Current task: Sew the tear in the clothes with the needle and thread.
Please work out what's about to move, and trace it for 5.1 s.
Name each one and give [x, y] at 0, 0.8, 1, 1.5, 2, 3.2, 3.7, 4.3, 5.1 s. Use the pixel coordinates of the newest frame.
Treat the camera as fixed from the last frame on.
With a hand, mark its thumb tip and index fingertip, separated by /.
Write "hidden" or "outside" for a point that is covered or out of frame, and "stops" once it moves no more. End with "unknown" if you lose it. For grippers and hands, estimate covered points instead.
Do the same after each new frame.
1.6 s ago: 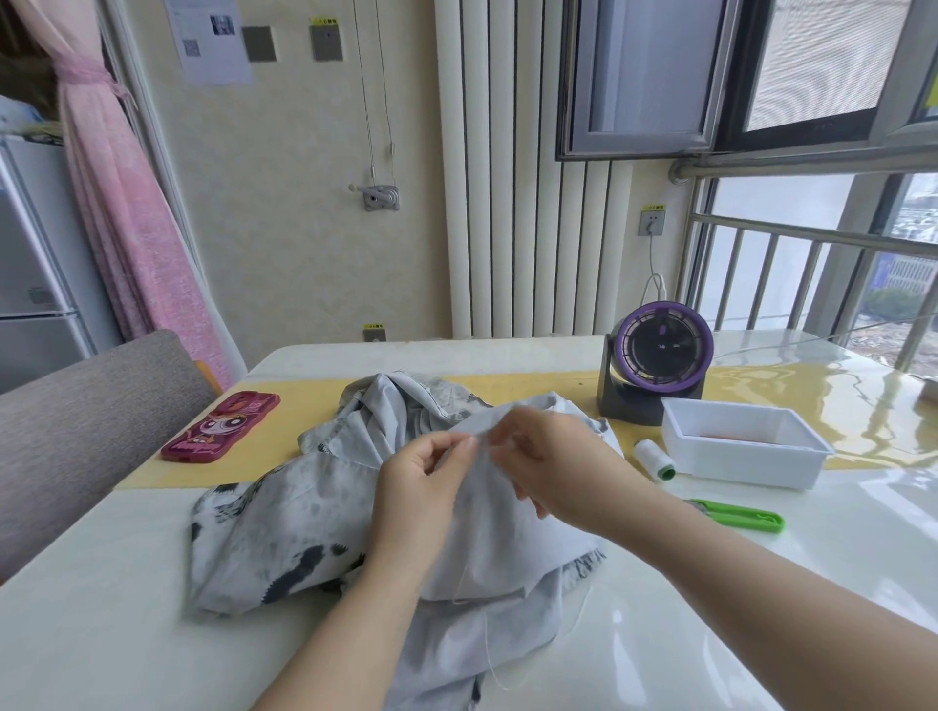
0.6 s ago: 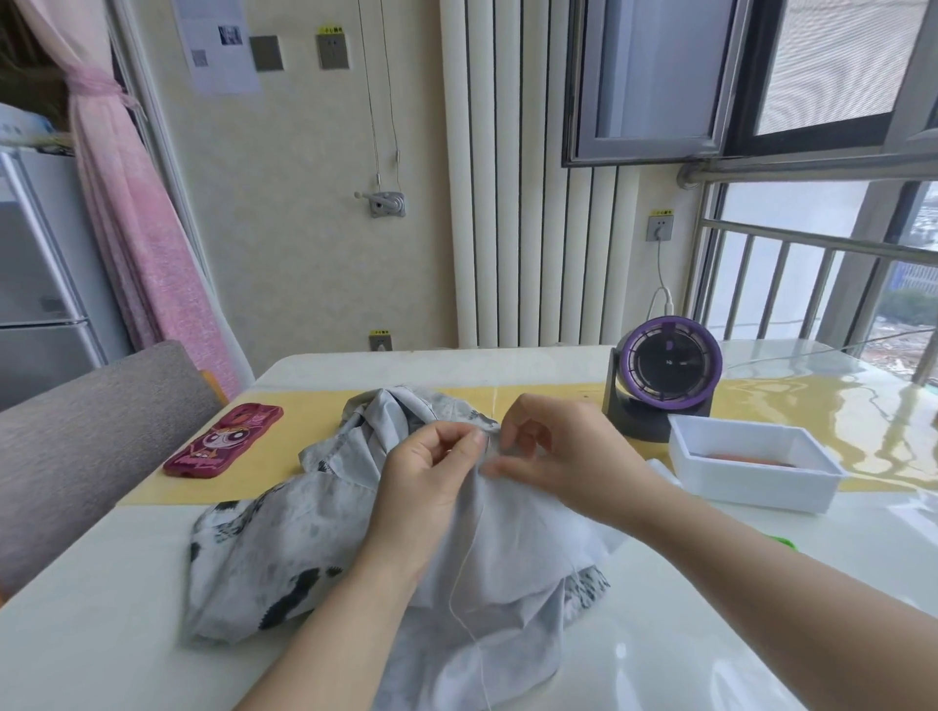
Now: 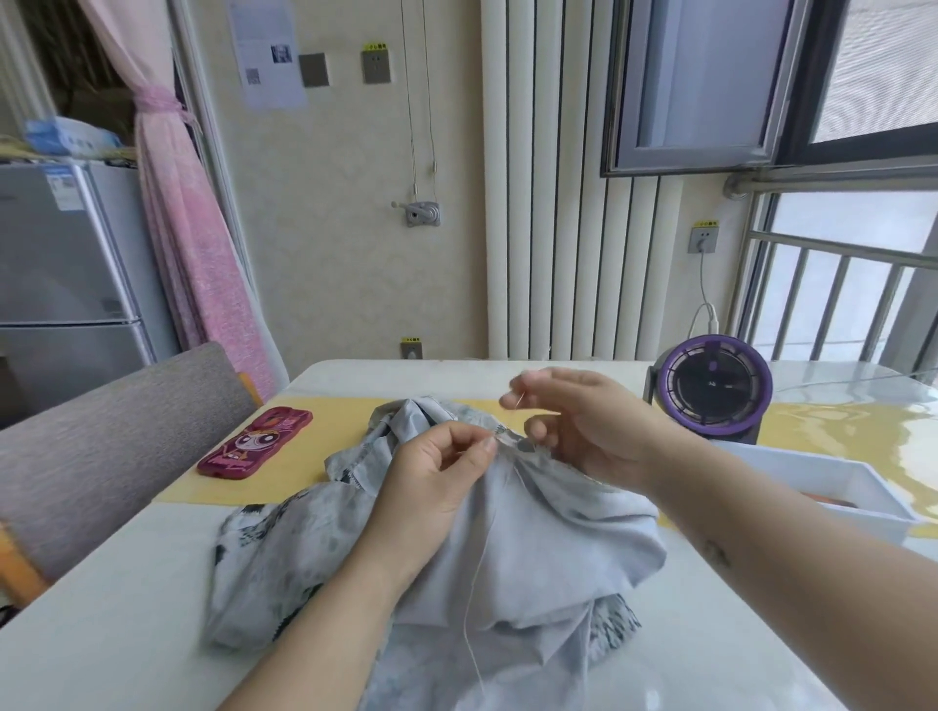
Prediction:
grey patterned garment: [447, 550] [451, 537] [450, 533] [451, 533] [431, 537] [461, 536] stops
sewing needle with white thread: [520, 397] [553, 328] [543, 327] [585, 341] [517, 386] [563, 449] [567, 465] [567, 466] [539, 446]
left hand: [496, 438]/[502, 441] [492, 408]/[498, 413] [497, 406]/[505, 412] [507, 408]/[514, 414] [502, 414]/[512, 420] [557, 467]/[561, 473] [556, 467]/[558, 472] [556, 467]/[562, 475] [542, 451]/[553, 448]
right hand: [515, 379]/[515, 389] [552, 316]/[549, 320] [542, 336]/[550, 356] [596, 349]/[591, 364] [516, 385]/[519, 389] [585, 447]/[559, 454] [600, 459]/[569, 474] [601, 462]/[572, 475] [540, 455]/[531, 451]

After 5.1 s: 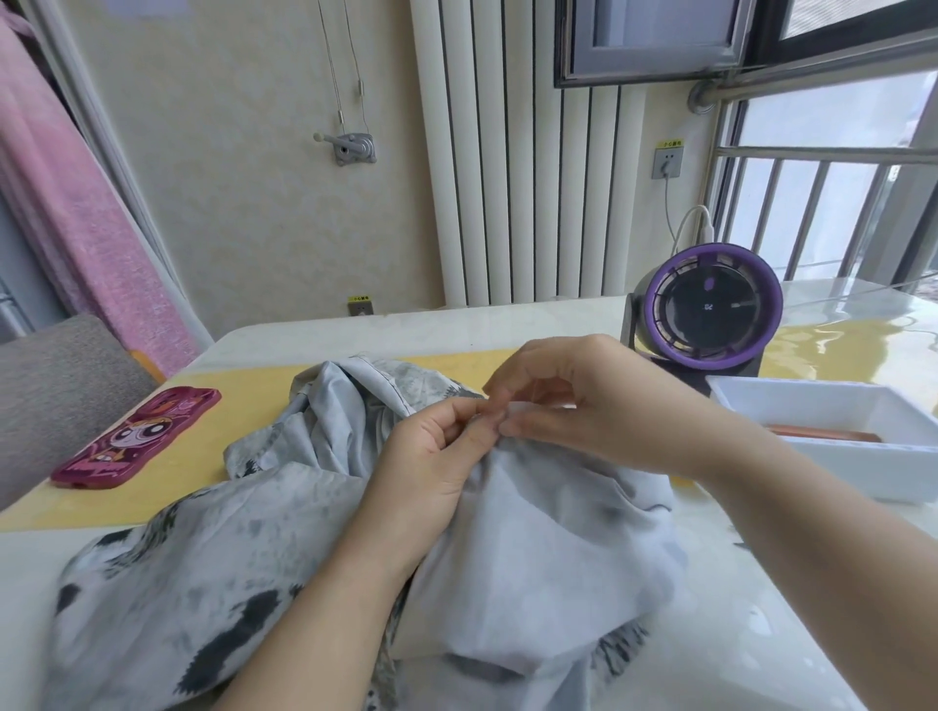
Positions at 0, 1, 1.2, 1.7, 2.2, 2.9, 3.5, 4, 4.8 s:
sewing needle with white thread: [495, 409] [513, 398] [506, 400] [523, 389] [524, 380] [530, 373] [547, 364] [506, 393] [503, 425]
left hand: [501, 416]/[516, 409] [488, 417]/[495, 427] [489, 417]/[494, 428] [479, 419]/[483, 431] [486, 419]/[488, 427] [476, 419]/[480, 425] [488, 414]/[491, 420] [492, 420]/[491, 425] [490, 418]/[495, 428]
right hand: [498, 421]/[485, 418] [475, 439]/[507, 443] [485, 405]/[507, 420] [487, 433]/[499, 440] [489, 420]/[512, 430] [497, 405]/[508, 405] [528, 404]/[550, 394] [527, 390]/[520, 429] [527, 418]/[526, 454]

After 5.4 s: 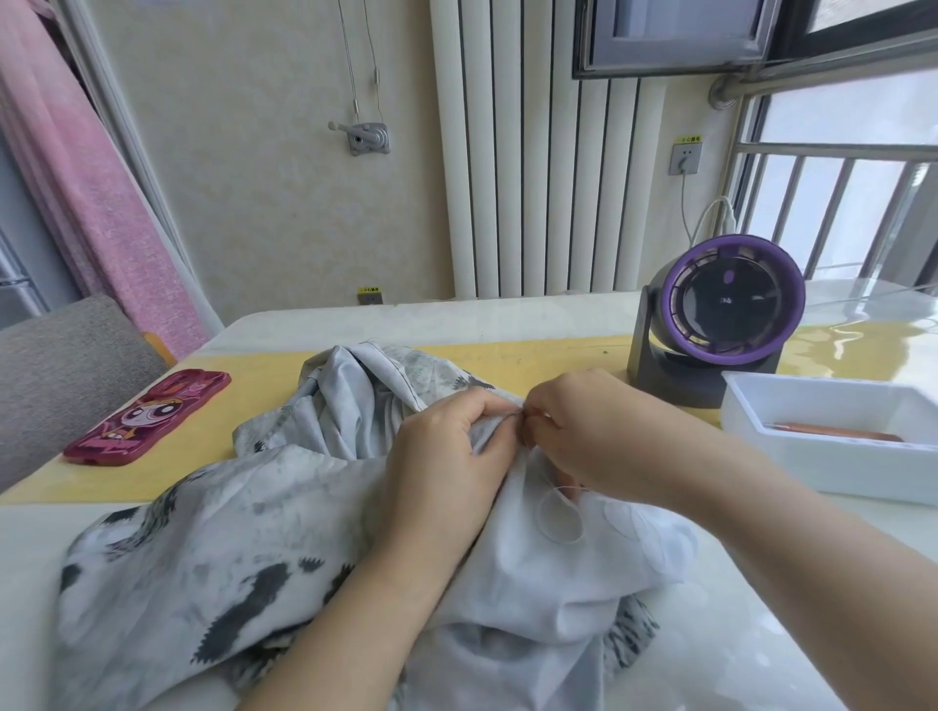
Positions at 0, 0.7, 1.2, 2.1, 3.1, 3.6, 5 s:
sewing needle with white thread: [520, 418] [505, 372] [537, 348] [573, 296] [590, 285] [531, 353] [523, 401]
left hand: [526, 410]/[528, 414] [497, 386]/[504, 393] [508, 394]/[515, 398] [499, 393]/[509, 398] [489, 392]/[496, 395] [506, 406]/[511, 406] [509, 410]/[518, 410]
right hand: [535, 408]/[539, 443] [487, 426]/[502, 390] [533, 322]/[521, 357] [574, 296]/[575, 339] [592, 287]/[574, 320] [540, 350]/[536, 372] [549, 392]/[522, 419]

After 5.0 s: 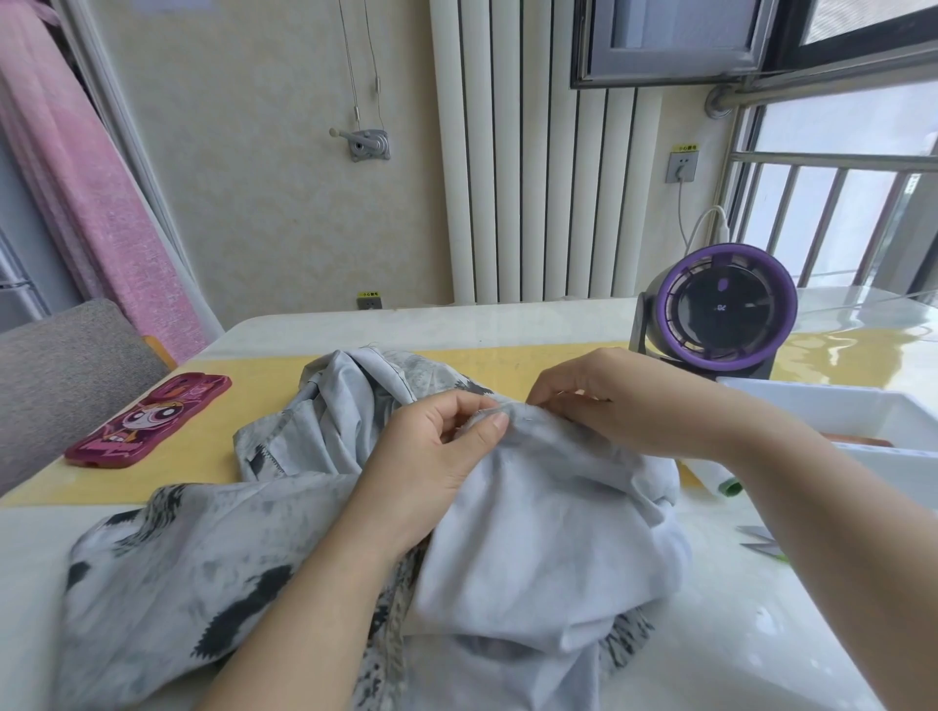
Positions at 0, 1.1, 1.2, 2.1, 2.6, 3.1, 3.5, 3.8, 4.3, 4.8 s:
grey patterned garment: [390, 535] [390, 541] [394, 542] [375, 602] [384, 591] [380, 604] [387, 592] [385, 608] [389, 592] [387, 602]
sewing needle with white thread: [520, 406] [514, 389] [528, 381] [507, 447] [645, 393] [538, 436] [557, 482] [585, 395] [630, 432] [544, 477]
left hand: [507, 414]/[515, 415] [491, 401]/[500, 402] [490, 403]/[495, 406] [489, 429]/[491, 431] [467, 426]/[471, 437] [492, 429]/[494, 436] [485, 423]/[486, 431] [496, 443]/[500, 450] [521, 472]/[526, 483] [519, 460]/[521, 468]
right hand: [546, 397]/[519, 423] [504, 381]/[520, 391] [523, 367]/[540, 378] [496, 446]/[506, 476] [594, 441]/[620, 479] [495, 477]/[521, 489] [525, 541]/[549, 557] [554, 437]/[539, 404] [594, 452]/[608, 439] [572, 481]/[539, 494]

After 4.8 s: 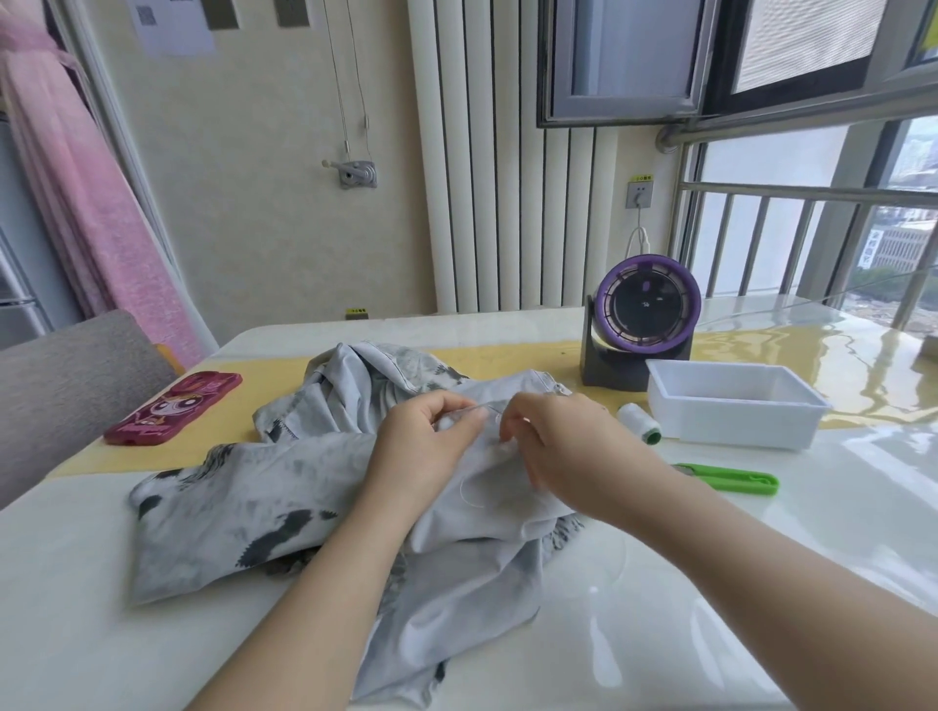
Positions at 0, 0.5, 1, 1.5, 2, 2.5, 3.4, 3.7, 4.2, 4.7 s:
sewing needle with white thread: [501, 415] [499, 422] [495, 417] [477, 406] [480, 403] [483, 382] [561, 306] [549, 284] [526, 323] [508, 395]
left hand: [484, 406]/[485, 409] [483, 405]/[487, 409] [491, 405]/[495, 412] [470, 386]/[471, 388] [466, 386]/[467, 388] [484, 396]/[486, 401] [469, 391]/[475, 390] [471, 391]/[475, 393] [480, 392]/[486, 394] [494, 431]/[492, 432]
right hand: [520, 415]/[498, 429] [522, 423]/[512, 439] [516, 421]/[510, 442] [481, 436]/[482, 427] [493, 439]/[491, 431] [504, 369]/[503, 385] [552, 309]/[556, 318] [550, 289]/[547, 304] [523, 319]/[520, 327] [517, 393]/[516, 400]

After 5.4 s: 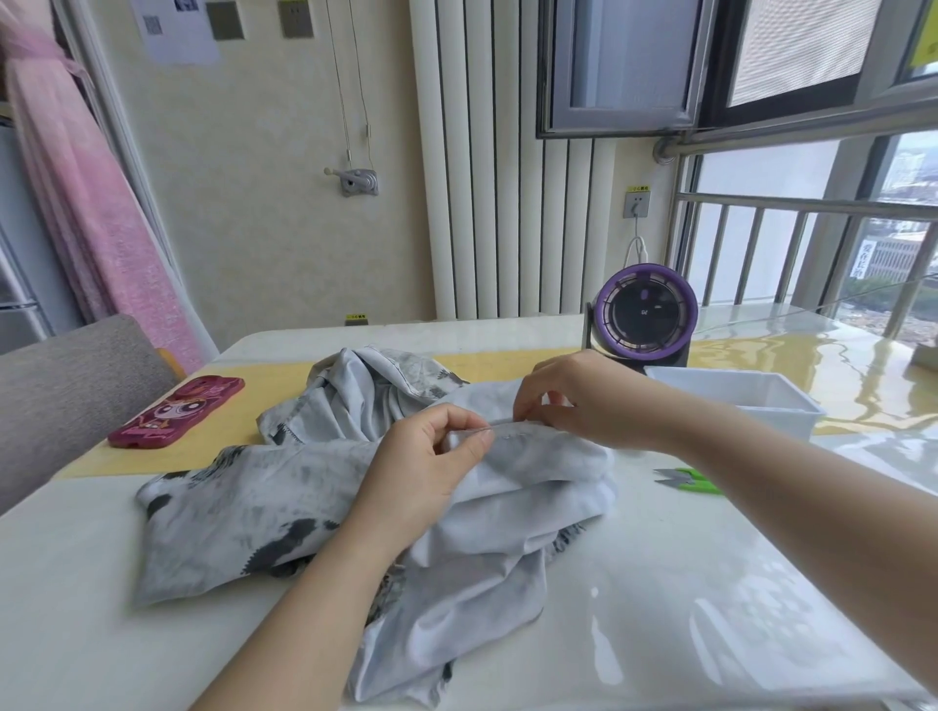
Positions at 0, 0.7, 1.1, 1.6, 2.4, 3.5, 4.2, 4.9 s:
sewing needle with white thread: [509, 421] [499, 420] [497, 418] [487, 409] [506, 371] [529, 376] [519, 470] [545, 370]
left hand: [488, 431]/[490, 435] [487, 431]/[486, 432] [485, 431]/[487, 430] [487, 417]/[491, 415] [470, 401]/[471, 404] [467, 392]/[470, 394] [465, 397]/[467, 399] [476, 416]/[477, 418]
right hand: [531, 406]/[511, 420] [533, 404]/[504, 421] [523, 402]/[501, 414] [499, 425]/[472, 418] [494, 386]/[495, 410] [500, 416]/[511, 420] [504, 507]/[519, 511] [527, 381]/[538, 381]

